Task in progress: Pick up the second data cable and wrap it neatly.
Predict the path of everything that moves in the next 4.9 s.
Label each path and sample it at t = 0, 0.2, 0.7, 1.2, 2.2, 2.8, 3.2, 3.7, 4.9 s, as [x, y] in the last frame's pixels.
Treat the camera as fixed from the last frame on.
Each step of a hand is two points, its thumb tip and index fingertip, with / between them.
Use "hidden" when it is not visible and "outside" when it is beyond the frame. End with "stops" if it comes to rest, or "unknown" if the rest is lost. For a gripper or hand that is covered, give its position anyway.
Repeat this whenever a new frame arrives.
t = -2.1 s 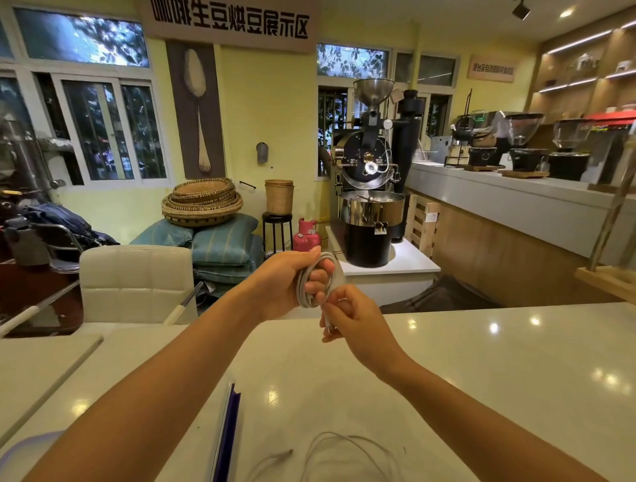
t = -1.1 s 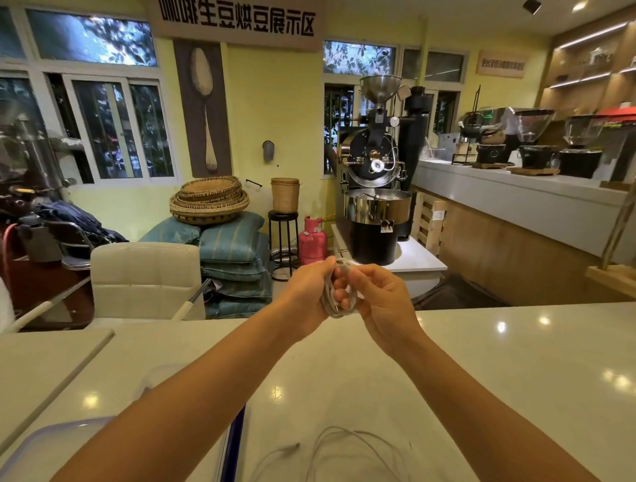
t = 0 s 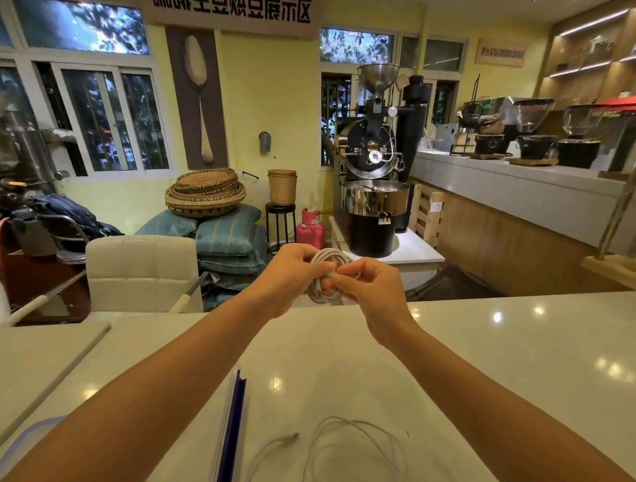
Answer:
white data cable: [329, 275] [328, 275] [326, 273] [323, 277] [319, 285] [324, 284] [326, 290] [315, 282] [315, 295]
left hand: [337, 261]/[341, 263] [336, 259]/[337, 261] [325, 245]/[338, 260] [323, 248]/[337, 261] [313, 250]/[328, 267] [326, 248]/[335, 265] [325, 255]/[334, 269] [315, 244]/[322, 262] [318, 255]/[319, 272]
right hand: [329, 270]/[333, 269] [330, 267]/[328, 262] [338, 260]/[326, 248] [338, 255]/[339, 233] [328, 272]/[317, 276] [342, 268]/[306, 283] [331, 274]/[325, 276] [339, 286]/[332, 290] [302, 309]/[297, 288]

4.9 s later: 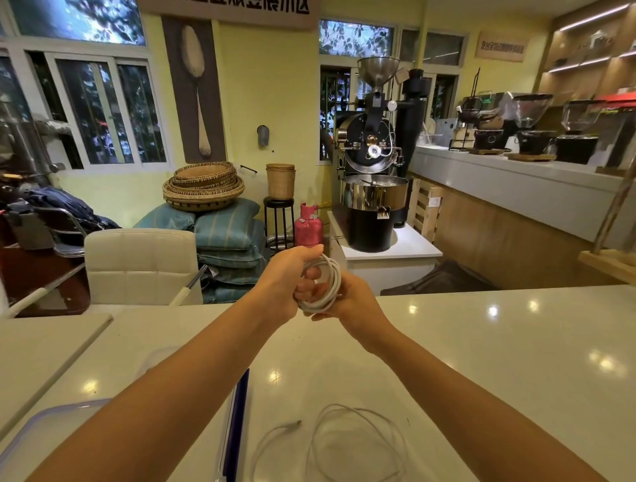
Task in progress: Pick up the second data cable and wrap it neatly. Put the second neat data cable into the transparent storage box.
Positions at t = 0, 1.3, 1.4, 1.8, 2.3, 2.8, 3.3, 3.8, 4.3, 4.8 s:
white data cable: [319, 285] [325, 277] [326, 275] [327, 278] [321, 283] [304, 300] [224, 317] [193, 383] [204, 391] [210, 394]
left hand: [322, 246]/[323, 262] [326, 249]/[334, 261] [326, 249]/[334, 261] [320, 256]/[334, 261] [316, 260]/[331, 267] [303, 271]/[307, 291] [236, 293]/[232, 292] [205, 358]/[211, 348] [210, 374]/[220, 364] [225, 374]/[225, 367]
right hand: [306, 299]/[301, 279] [338, 259]/[335, 262] [337, 257]/[336, 259] [331, 263]/[336, 257] [325, 276]/[335, 276] [310, 299]/[305, 277] [241, 306]/[243, 292] [213, 367]/[218, 359] [238, 343]/[239, 336] [292, 360]/[287, 352]

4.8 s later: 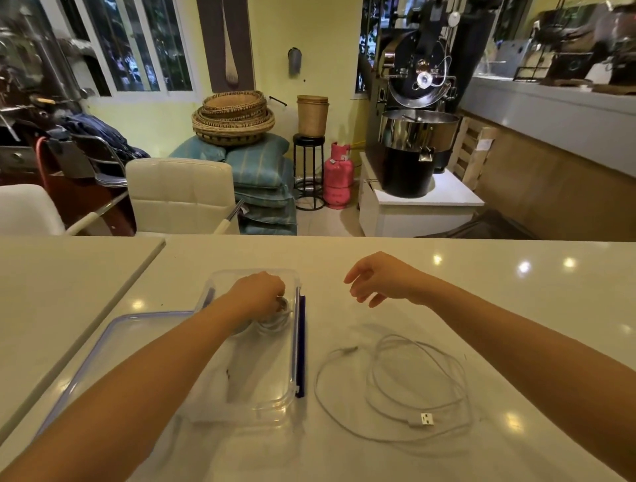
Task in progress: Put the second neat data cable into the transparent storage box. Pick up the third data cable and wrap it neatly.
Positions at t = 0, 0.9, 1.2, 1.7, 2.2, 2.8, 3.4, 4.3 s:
white data cable: [275, 314] hidden hidden hidden hidden [300, 315] stops
white data cable: [405, 390] [401, 368] [424, 320] [450, 268] [431, 245] [454, 176] [491, 190] [425, 203]
left hand: [281, 298]/[279, 293] [361, 248]/[363, 274] [395, 180]/[409, 213] [456, 127]/[478, 131] [510, 101]/[540, 95] [432, 158]/[434, 169] [501, 137]/[524, 160] [430, 162]/[431, 176]
right hand: [351, 290]/[344, 283] [359, 287]/[366, 287] [422, 176]/[439, 185] [477, 170]/[497, 162] [422, 198]/[407, 187] [475, 166]/[474, 178] [477, 128]/[468, 136] [431, 205]/[423, 214]

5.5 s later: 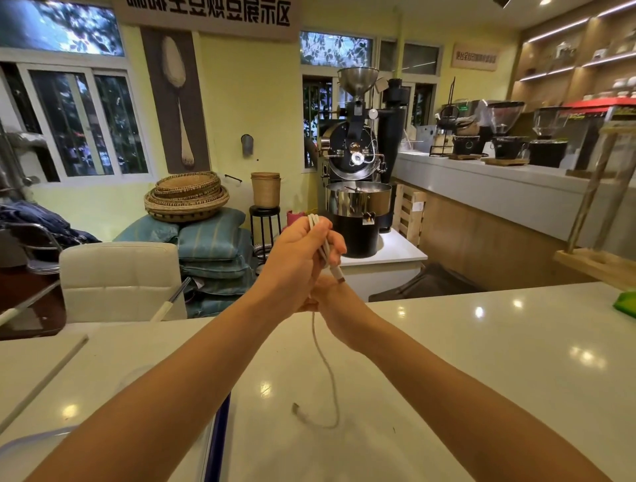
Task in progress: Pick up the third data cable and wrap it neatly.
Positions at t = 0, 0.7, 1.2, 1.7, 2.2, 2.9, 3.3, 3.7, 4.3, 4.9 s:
white data cable: [322, 258] [316, 271] [343, 238] [356, 260] [304, 255] [339, 280] [325, 256] [301, 263] [333, 309] [327, 283]
left hand: [324, 218]/[337, 233] [304, 218]/[308, 230] [329, 260]/[337, 284] [367, 230]/[376, 255] [318, 239]/[316, 253] [345, 260]/[355, 290] [336, 229]/[344, 254] [315, 250]/[313, 268] [339, 288]/[349, 314] [322, 249]/[337, 272]
right hand: [301, 280]/[286, 276] [322, 318]/[309, 310] [372, 180]/[369, 192] [338, 264]/[338, 276] [293, 305]/[289, 316] [364, 219]/[360, 226] [305, 302]/[300, 316] [300, 323]/[292, 328] [352, 257]/[350, 265] [320, 276]/[306, 277]

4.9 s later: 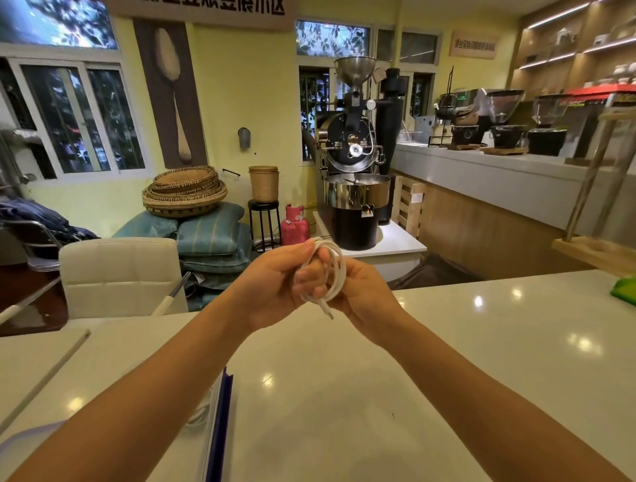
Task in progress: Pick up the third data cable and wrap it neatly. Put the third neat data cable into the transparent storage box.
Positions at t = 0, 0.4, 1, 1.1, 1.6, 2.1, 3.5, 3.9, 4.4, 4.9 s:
white data cable: [325, 272] [318, 275] [300, 266] [299, 267] [303, 269] [307, 276] [242, 327] [179, 388] [184, 453] [184, 480]
left hand: [319, 239]/[335, 260] [314, 246]/[332, 264] [300, 239]/[314, 255] [297, 242]/[310, 257] [299, 240]/[305, 266] [301, 242]/[310, 268] [248, 298]/[245, 319] [181, 367]/[183, 360] [178, 427]/[183, 426] [183, 455]/[175, 441]
right hand: [318, 266]/[304, 267] [321, 257]/[303, 255] [308, 256]/[296, 253] [301, 265]/[292, 256] [302, 272]/[298, 257] [298, 268]/[293, 246] [245, 316]/[243, 317] [187, 371]/[186, 373] [189, 412]/[194, 416] [185, 435]/[194, 426]

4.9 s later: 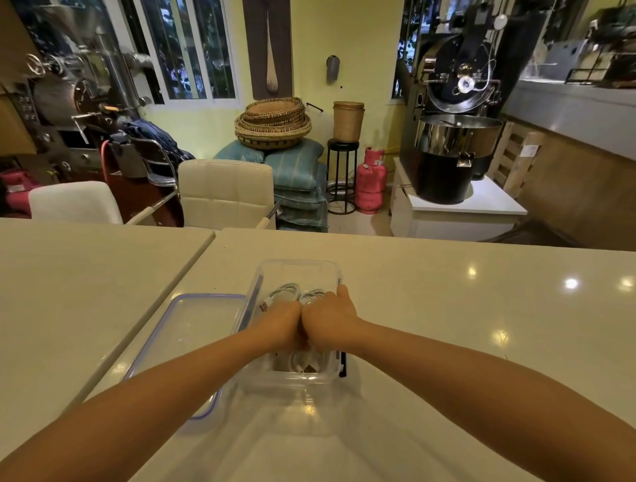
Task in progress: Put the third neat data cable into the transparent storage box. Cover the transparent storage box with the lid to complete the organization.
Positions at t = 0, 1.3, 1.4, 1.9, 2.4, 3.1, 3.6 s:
clear lid with blue rim: [187, 348] [185, 357] [186, 356] [174, 340] [213, 278] [291, 315] [290, 315]
left hand: [308, 339]/[299, 327] [158, 331]/[148, 333] [155, 332]/[150, 332] [139, 314]/[136, 316] [185, 253]/[178, 267] [258, 283]/[246, 297] [261, 281]/[247, 284]
right hand: [310, 324]/[315, 320] [181, 328]/[221, 307] [184, 327]/[224, 313] [175, 314]/[203, 304] [233, 241]/[248, 229] [307, 285]/[318, 272] [309, 288]/[324, 276]

